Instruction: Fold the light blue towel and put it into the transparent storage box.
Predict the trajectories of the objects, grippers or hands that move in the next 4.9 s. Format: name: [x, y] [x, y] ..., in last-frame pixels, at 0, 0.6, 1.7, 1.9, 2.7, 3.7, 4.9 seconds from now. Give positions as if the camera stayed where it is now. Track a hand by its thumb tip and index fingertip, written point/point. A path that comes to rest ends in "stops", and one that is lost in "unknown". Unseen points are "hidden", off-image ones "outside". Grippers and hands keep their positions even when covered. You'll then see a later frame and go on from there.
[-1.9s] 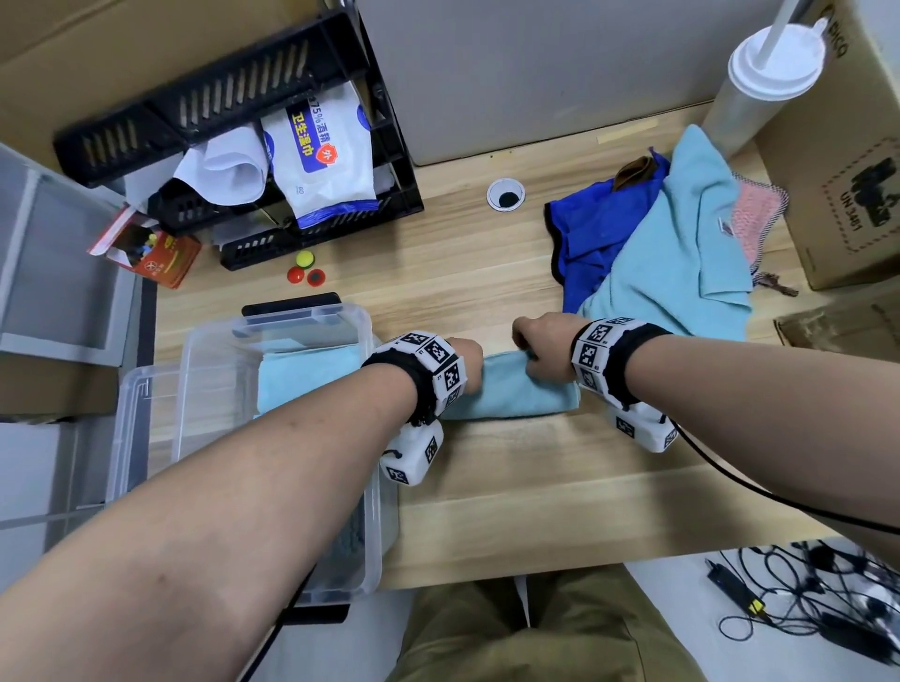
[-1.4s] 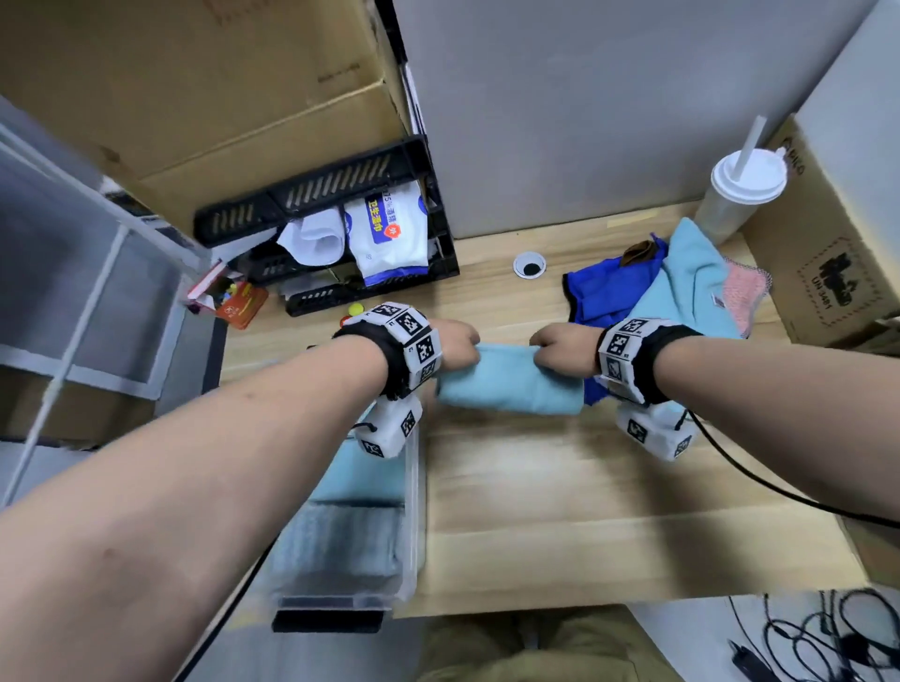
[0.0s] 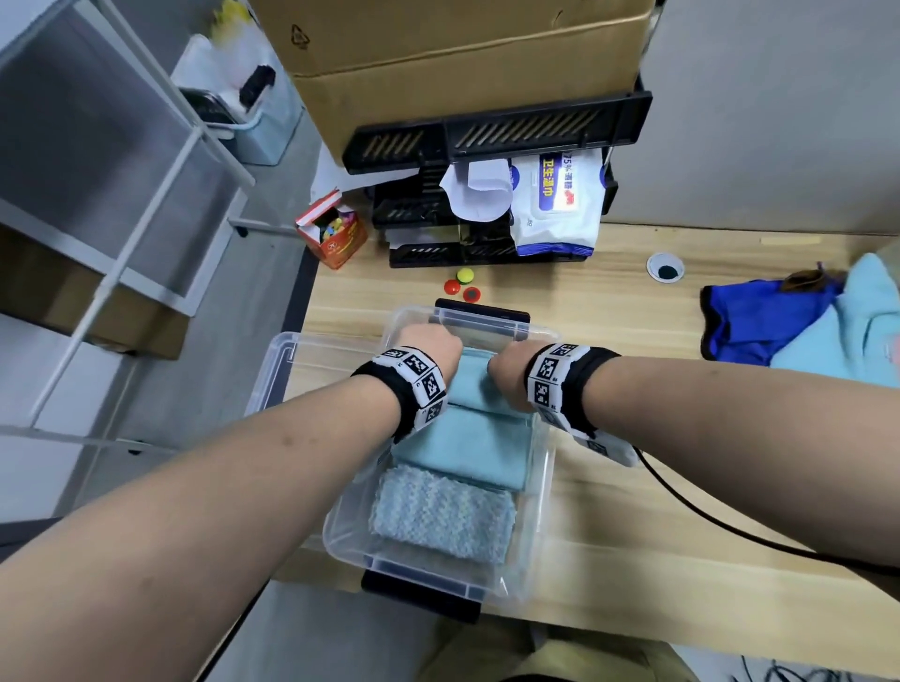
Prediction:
light blue towel: [474, 382] [481, 379] hidden hidden hidden [586, 402] [586, 402]
light blue towel: [848, 330] [848, 330] [848, 330] [843, 364] [735, 347] [696, 353] [688, 341]
left hand: [438, 354]/[438, 353] [446, 402]/[447, 395] [716, 358]/[716, 356] [700, 374]/[715, 371] [742, 317]/[747, 303] [787, 324]/[708, 297] [673, 277]/[656, 277]
right hand: [537, 402]/[526, 391] [522, 421]/[500, 413] [852, 415]/[854, 389] [838, 423]/[821, 412] [785, 275]/[779, 256] [699, 311]/[726, 317] [745, 301]/[755, 286]

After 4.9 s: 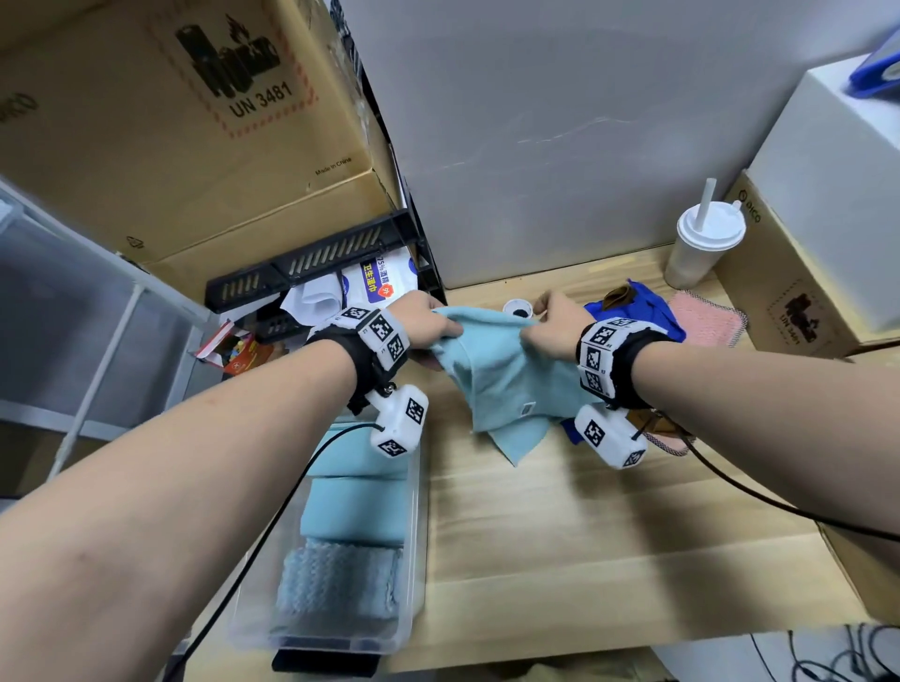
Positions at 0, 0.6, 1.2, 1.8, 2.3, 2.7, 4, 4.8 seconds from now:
light blue towel: [503, 377] [492, 368] [493, 359] [490, 361] [492, 348] [495, 325] [473, 274] [506, 456]
left hand: [458, 335]/[452, 336] [489, 292]/[459, 322] [454, 303]/[449, 297] [447, 325]/[456, 312] [472, 329]/[465, 332] [453, 281]/[446, 298] [397, 206]/[392, 214] [444, 501]/[443, 486]
right hand: [528, 337]/[534, 323] [477, 332]/[514, 297] [506, 301]/[507, 301] [520, 287]/[498, 281] [516, 260]/[503, 255] [542, 221]/[526, 224] [520, 183]/[518, 174] [579, 467]/[571, 453]

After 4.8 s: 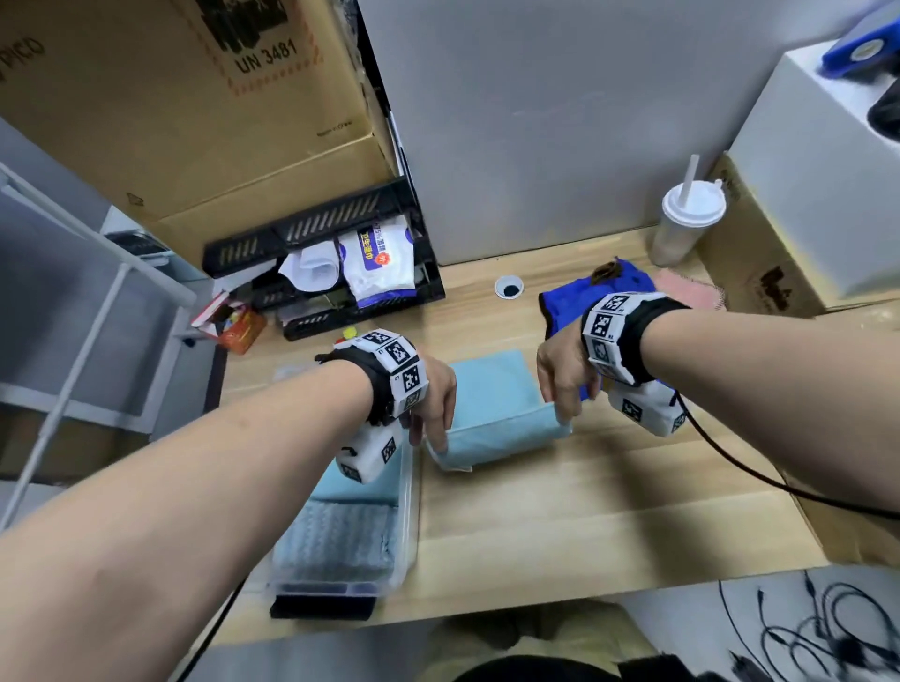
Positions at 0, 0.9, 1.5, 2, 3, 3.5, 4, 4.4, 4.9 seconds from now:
light blue towel: [498, 411] [496, 402] [489, 402] [504, 414] [509, 417] [511, 407] [509, 414] [515, 416] [415, 356]
left hand: [438, 453]/[438, 439] [451, 392]/[447, 384] unknown
right hand: [566, 421]/[559, 408] [514, 365]/[511, 364] [526, 457]/[503, 416] [557, 472]/[526, 420] [533, 404]/[531, 392] [549, 405]/[539, 383] [522, 421]/[530, 400] [521, 420]/[518, 402] [448, 336]/[445, 335]

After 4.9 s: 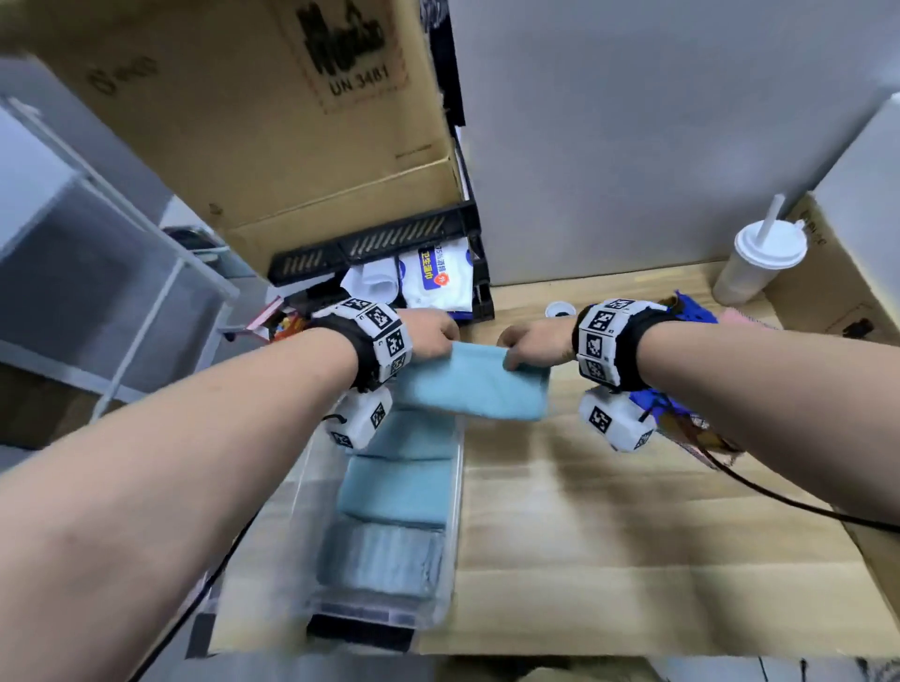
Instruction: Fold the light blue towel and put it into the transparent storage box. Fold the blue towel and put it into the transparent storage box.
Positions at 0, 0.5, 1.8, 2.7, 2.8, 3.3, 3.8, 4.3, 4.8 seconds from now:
light blue towel: [471, 382] [384, 452] [401, 494] [388, 492] stops
blue towel: [682, 312] [682, 312] [682, 312] [660, 354] [662, 354] [637, 387] [569, 357] [536, 358] [546, 379]
left hand: [445, 344]/[451, 349] [345, 425]/[345, 418] [369, 461]/[361, 461] [564, 375]/[555, 376] [566, 383]/[557, 382] [598, 379]/[589, 345] [546, 309]/[541, 322] [541, 317]/[525, 324] [539, 334]/[508, 337]
right hand: [506, 365]/[502, 363] [413, 432]/[400, 418] [406, 488]/[408, 490] [655, 380]/[651, 375] [648, 382]/[647, 374] [602, 355]/[597, 347] [555, 317]/[567, 324] [534, 335]/[532, 320] [543, 335]/[557, 334]

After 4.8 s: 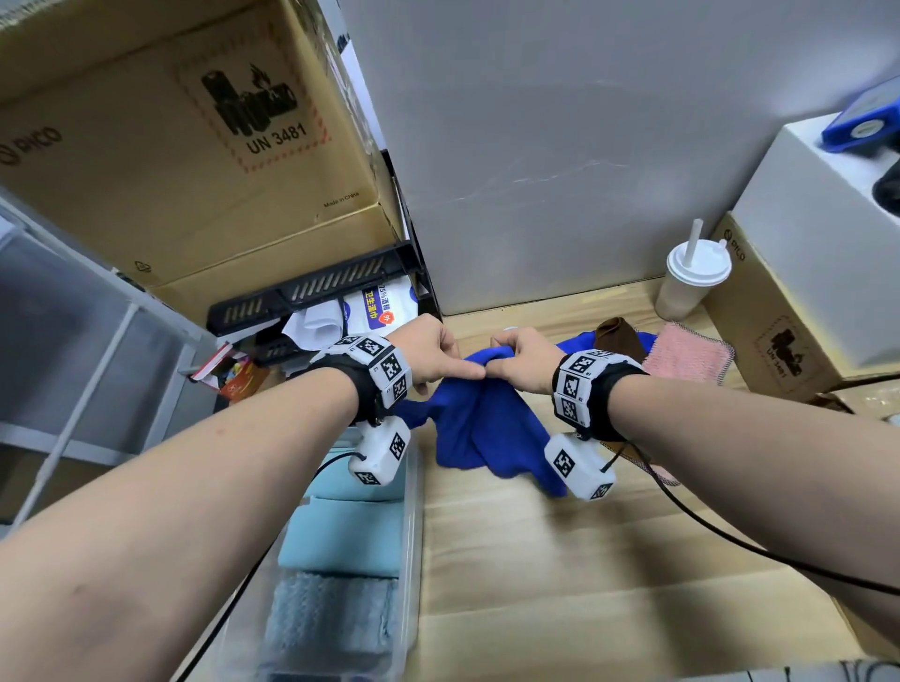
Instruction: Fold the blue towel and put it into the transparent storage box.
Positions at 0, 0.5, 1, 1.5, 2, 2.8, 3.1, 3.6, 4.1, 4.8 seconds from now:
blue towel: [485, 419] [492, 398] [476, 398] [482, 375] [492, 396] [488, 404] [491, 412] [492, 413] [486, 408] [485, 394]
left hand: [480, 371]/[450, 376] [476, 389]/[460, 374] [436, 367]/[442, 356] [417, 368]/[402, 374] [470, 345]/[440, 379] [480, 354]/[465, 379] [506, 368]/[466, 393] [486, 378]/[470, 378] [473, 356]/[457, 364] [494, 342]/[471, 349]
right hand: [487, 371]/[498, 369] [478, 365]/[482, 368] [500, 362]/[510, 354] [551, 325]/[548, 324] [489, 350]/[506, 366] [491, 338]/[489, 378] [490, 346]/[484, 376] [511, 381]/[517, 379] [490, 360]/[501, 361] [485, 377]/[482, 355]

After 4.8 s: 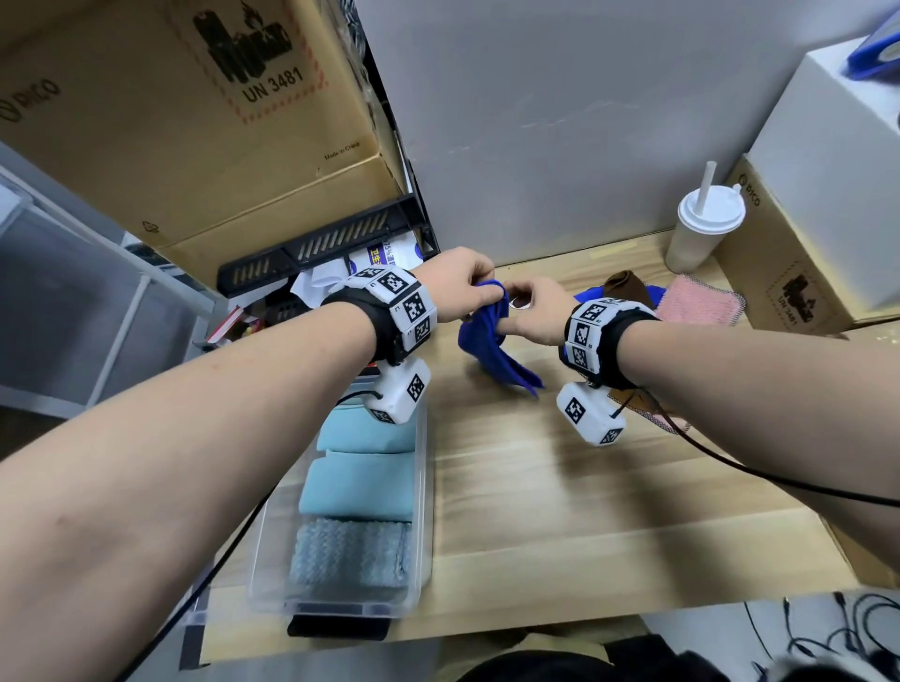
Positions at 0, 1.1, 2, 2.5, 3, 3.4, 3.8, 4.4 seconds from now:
blue towel: [491, 342] [487, 351] [480, 281] [489, 286] [505, 393] [518, 425] stops
left hand: [499, 292]/[477, 298] [462, 311]/[447, 311] [423, 254]/[421, 263] [421, 240]/[421, 249] [454, 393]/[449, 387] [468, 442]/[469, 436] [464, 406]/[466, 408] [480, 403]/[483, 393]
right hand: [491, 328]/[488, 307] [552, 322]/[541, 324] [546, 218]/[555, 214] [546, 210]/[555, 203] [567, 383]/[554, 371] [568, 424]/[557, 406] [550, 380]/[546, 382] [532, 391]/[521, 381]

